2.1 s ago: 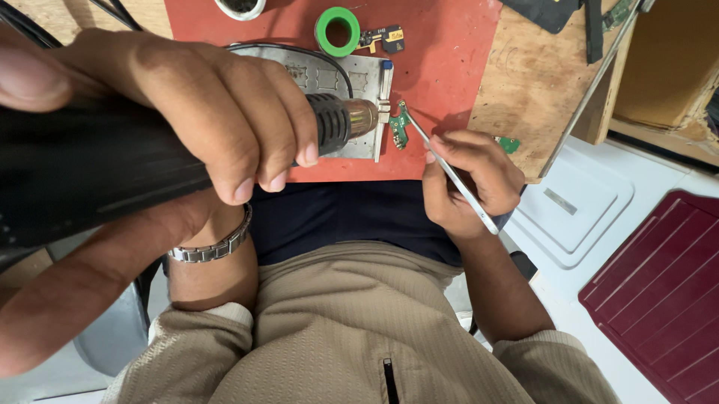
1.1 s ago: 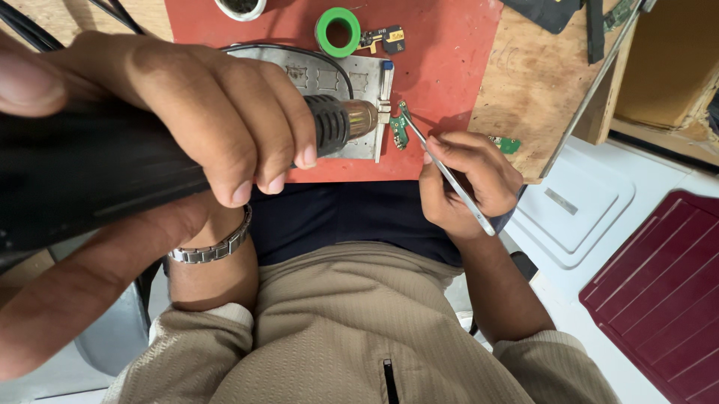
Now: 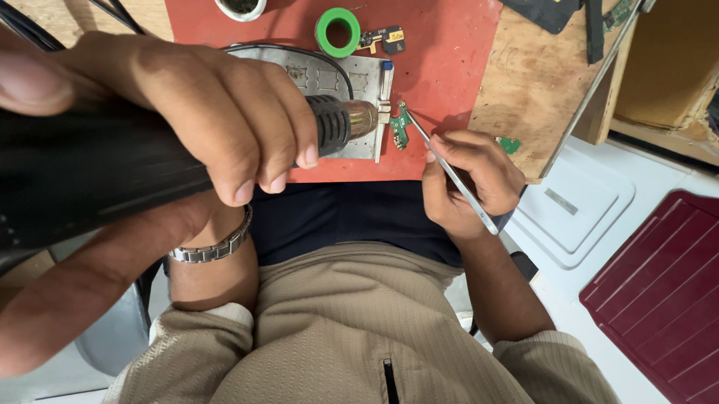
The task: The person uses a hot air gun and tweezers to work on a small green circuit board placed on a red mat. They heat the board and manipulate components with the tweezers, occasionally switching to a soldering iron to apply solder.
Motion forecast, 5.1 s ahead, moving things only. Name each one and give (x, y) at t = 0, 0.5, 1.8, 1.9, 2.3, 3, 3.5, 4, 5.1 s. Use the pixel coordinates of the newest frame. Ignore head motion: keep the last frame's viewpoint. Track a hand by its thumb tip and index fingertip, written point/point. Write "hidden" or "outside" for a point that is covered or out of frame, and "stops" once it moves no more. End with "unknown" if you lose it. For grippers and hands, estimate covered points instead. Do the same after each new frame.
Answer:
black hot air gun: (155, 157) (146, 181) (179, 153) (185, 149) (182, 150) (186, 157) (174, 154) (183, 153) (174, 152)
metal tweezers: (452, 173) (481, 186) (492, 156) (491, 156) (481, 156) (465, 156) stops
left hand: (18, 327)/(133, 109) (138, 335)/(280, 153) (176, 302)/(318, 121) (179, 306)/(319, 118) (178, 312)/(331, 135) (196, 301)/(269, 80) (175, 304)/(277, 68) (176, 303)/(286, 70) (170, 298)/(312, 101)
right hand: (434, 146)/(440, 143) (461, 150)/(470, 149) (463, 140)/(468, 132) (464, 136)/(467, 131) (451, 135)/(459, 131) (434, 134)/(444, 132) stops

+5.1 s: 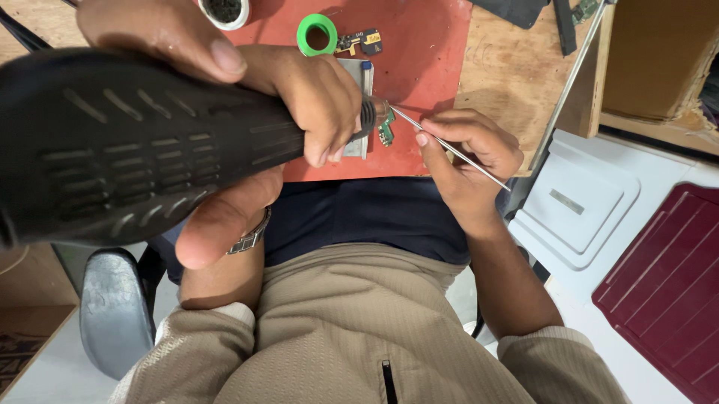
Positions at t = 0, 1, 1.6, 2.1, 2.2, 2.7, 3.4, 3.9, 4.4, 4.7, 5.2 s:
left hand: (178, 269)/(294, 94) (176, 269)/(255, 63) (176, 272)/(241, 63) (171, 270)/(274, 86) (169, 274)/(279, 92) (174, 269)/(265, 82) (171, 272)/(268, 81) (174, 271)/(254, 70) (171, 271)/(263, 79) (170, 273)/(285, 94) (173, 269)/(279, 94)

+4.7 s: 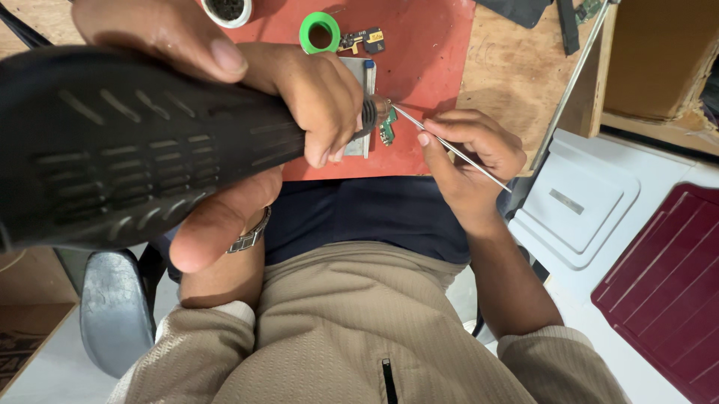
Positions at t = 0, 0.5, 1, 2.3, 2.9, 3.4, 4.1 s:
left hand: (171, 274)/(288, 93) (174, 269)/(281, 93) (171, 272)/(299, 119) (169, 275)/(251, 76) (172, 269)/(275, 86) (172, 271)/(242, 70) (169, 271)/(267, 76)

